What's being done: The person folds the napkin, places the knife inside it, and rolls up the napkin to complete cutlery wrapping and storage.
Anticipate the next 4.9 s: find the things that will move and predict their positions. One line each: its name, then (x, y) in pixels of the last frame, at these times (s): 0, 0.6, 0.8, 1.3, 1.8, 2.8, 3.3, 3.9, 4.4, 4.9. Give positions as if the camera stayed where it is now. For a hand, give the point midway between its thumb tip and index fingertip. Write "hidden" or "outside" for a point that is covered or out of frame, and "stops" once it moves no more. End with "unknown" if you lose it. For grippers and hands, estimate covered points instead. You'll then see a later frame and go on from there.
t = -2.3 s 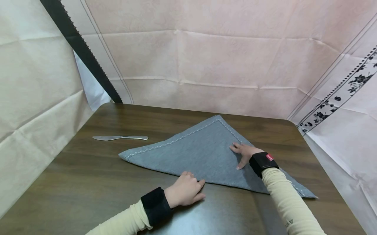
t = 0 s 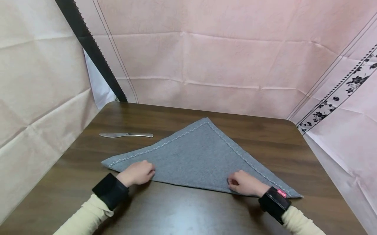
silver table knife: (126, 134) (126, 134) (126, 134) (126, 134) (130, 134) (133, 135) (130, 132) (129, 130) (129, 126) (136, 127)
left hand: (152, 175) (127, 167) (128, 167) (130, 142) (133, 133) (133, 136) (135, 133) (139, 134) (140, 129) (146, 131)
right hand: (229, 187) (263, 189) stops

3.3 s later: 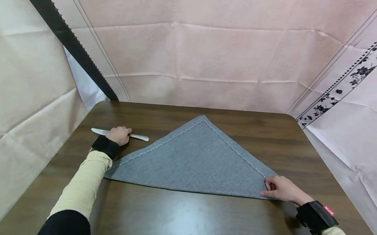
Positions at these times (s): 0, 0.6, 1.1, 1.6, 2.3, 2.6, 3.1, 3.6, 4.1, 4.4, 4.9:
silver table knife: (122, 134) (121, 133) (120, 129) (126, 131) (138, 139) (142, 142) (151, 146) (160, 149) (170, 153) (174, 156) (180, 159)
left hand: (127, 135) (132, 135) (133, 131) (139, 133) (149, 140) (153, 141) (160, 145) (169, 149) (178, 153) (183, 155) (188, 160)

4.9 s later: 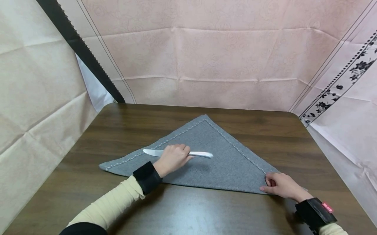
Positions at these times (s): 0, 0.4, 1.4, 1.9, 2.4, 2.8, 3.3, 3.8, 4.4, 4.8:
silver table knife: (178, 153) (184, 157) (198, 171) (195, 177) (195, 179) (195, 178) (195, 178) (194, 179) (187, 175) (187, 175)
left hand: (189, 156) (194, 160) (208, 172) (206, 179) (204, 176) (203, 176) (203, 176) (194, 176) (166, 173) (139, 166)

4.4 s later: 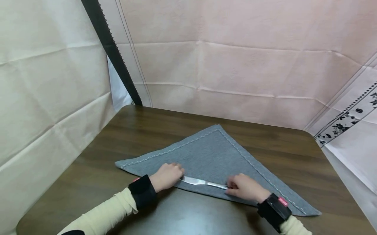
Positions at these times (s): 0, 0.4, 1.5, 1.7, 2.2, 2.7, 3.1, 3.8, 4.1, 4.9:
gray cloth napkin: (210, 165) (210, 165) (210, 163) (211, 163) (212, 163) (212, 163) (212, 163) (215, 163) (220, 163) (215, 162)
left hand: (178, 177) (153, 168) (129, 155) (138, 153) (148, 154) (148, 158) (145, 165) (154, 173) (160, 175) (169, 176)
right hand: (226, 191) (202, 187) (191, 181) (174, 170) (147, 160) (155, 159) (163, 158) (183, 160) (193, 160) (222, 161)

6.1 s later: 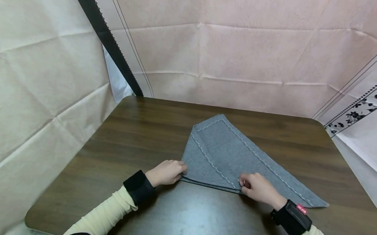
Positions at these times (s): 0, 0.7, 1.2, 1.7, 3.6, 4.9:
left hand: (181, 176) (188, 158) (195, 140) (195, 139) (239, 197) (310, 184)
right hand: (243, 188) (241, 189) (241, 189) (243, 190) (316, 198) (312, 186)

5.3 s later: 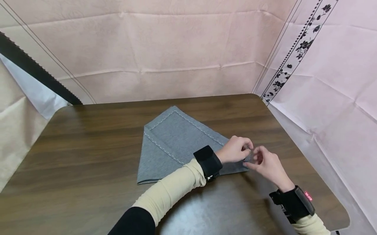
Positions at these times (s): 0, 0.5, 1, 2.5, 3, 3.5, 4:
gray cloth napkin: (181, 146) (180, 144) (178, 141) (171, 145) stops
left hand: (249, 150) (241, 145) (215, 138) (143, 151) (139, 168) (139, 173) (150, 180)
right hand: (247, 161) (244, 169) (230, 169) (206, 171) (206, 174) (198, 174) (197, 176)

